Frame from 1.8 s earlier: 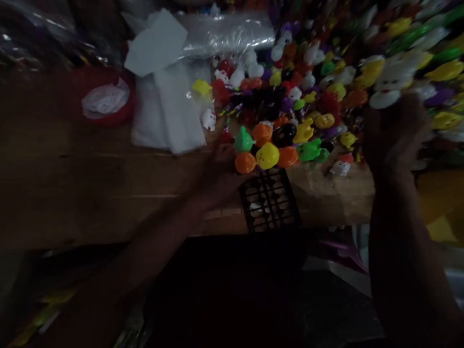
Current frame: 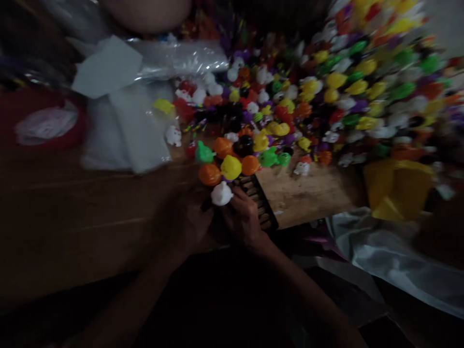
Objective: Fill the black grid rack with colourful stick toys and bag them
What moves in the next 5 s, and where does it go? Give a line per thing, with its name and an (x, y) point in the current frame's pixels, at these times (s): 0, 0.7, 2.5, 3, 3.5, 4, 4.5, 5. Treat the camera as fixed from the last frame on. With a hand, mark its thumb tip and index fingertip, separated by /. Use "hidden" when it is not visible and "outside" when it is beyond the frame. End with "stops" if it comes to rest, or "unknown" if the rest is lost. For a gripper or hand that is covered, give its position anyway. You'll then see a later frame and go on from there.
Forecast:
orange pumpkin stick toy: hidden hidden (310, 108) (287, 148) (256, 200) (255, 190) (243, 185) (277, 195)
black grid rack: (250, 200) (250, 197) hidden hidden (237, 211) stops
right hand: (217, 200)/(214, 208) (212, 204)/(206, 206) (313, 133)/(312, 130) unknown

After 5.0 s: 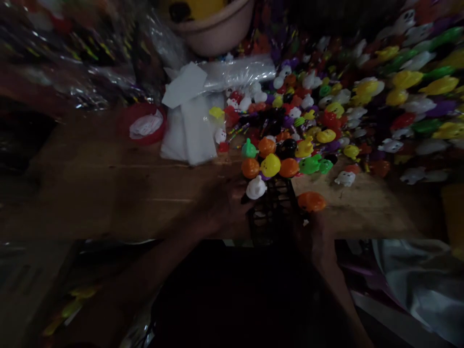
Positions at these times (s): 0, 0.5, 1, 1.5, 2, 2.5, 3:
orange pumpkin stick toy: (312, 202) (302, 201) (288, 187) (277, 195) hidden hidden hidden
black grid rack: (272, 209) (272, 209) (272, 209) (268, 210) (267, 210) (260, 209) (267, 212)
left hand: (255, 197)/(256, 191) (251, 199)/(257, 190) (248, 197)/(252, 188) (248, 196)/(252, 189) (236, 195)/(246, 179) (243, 185)/(249, 184) (269, 181)/(274, 157)
right hand: (291, 209)/(291, 209) (275, 201)/(276, 212) (266, 195)/(264, 199) (296, 221)/(287, 204) (269, 188)/(265, 181) (268, 183)/(262, 179) (269, 191)/(257, 180)

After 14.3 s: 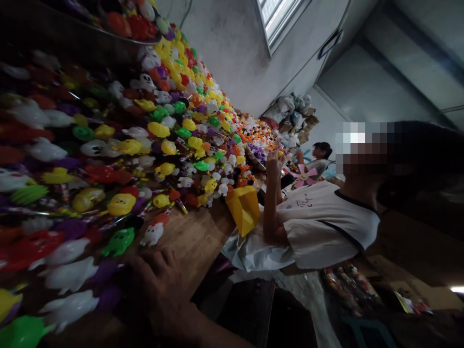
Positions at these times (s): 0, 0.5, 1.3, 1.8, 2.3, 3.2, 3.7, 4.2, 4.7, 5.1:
white skull stick toy with purple collar: (70, 309) (70, 309) (70, 309) (98, 278) outside outside outside (46, 341) outside outside
white figure stick toy with purple collar: (72, 276) (72, 276) (72, 276) (72, 276) (136, 347) (97, 266) stops
right hand: (114, 297)/(121, 261) (120, 288)/(121, 262) (112, 295)/(109, 259) (128, 266)/(125, 259) outside outside outside outside unknown

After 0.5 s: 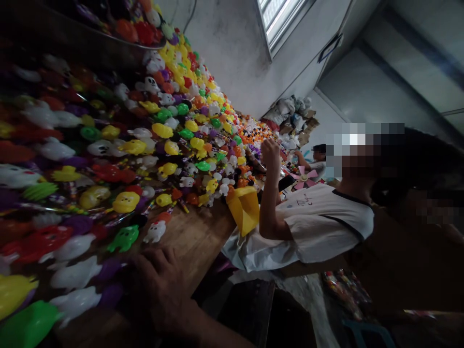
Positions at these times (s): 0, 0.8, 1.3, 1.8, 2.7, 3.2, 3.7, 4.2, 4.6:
white skull stick toy with purple collar: (76, 304) (76, 304) (103, 273) outside outside outside (56, 330) outside outside
white figure stick toy with purple collar: (76, 274) (76, 274) (76, 274) (142, 336) (102, 261) stops
right hand: (123, 285)/(124, 260) (116, 291)/(114, 255) (131, 263)/(128, 257) outside outside outside outside unknown

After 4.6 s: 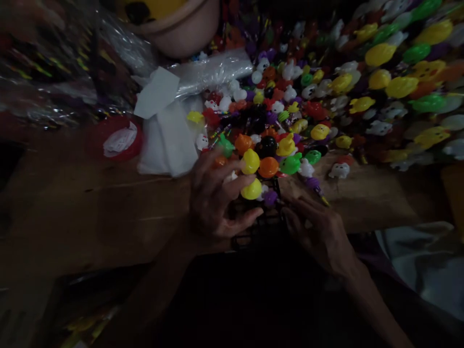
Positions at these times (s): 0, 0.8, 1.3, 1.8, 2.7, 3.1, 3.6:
white figure stick toy with purple collar: (307, 169) (307, 169) (307, 169) (303, 200) (296, 184) (280, 184) (273, 185)
left hand: (257, 201)/(256, 177) (269, 192)/(270, 152) (264, 173)/(270, 134) (259, 167)/(267, 129) (260, 161)/(267, 128) (260, 163)/(270, 131) (279, 171)/(277, 128)
right hand: (284, 207)/(275, 198) (262, 189)/(252, 184) (318, 196)/(322, 187) (285, 207)/(283, 206) (271, 194)/(270, 196) (265, 197)/(264, 194) (266, 193)/(259, 197)

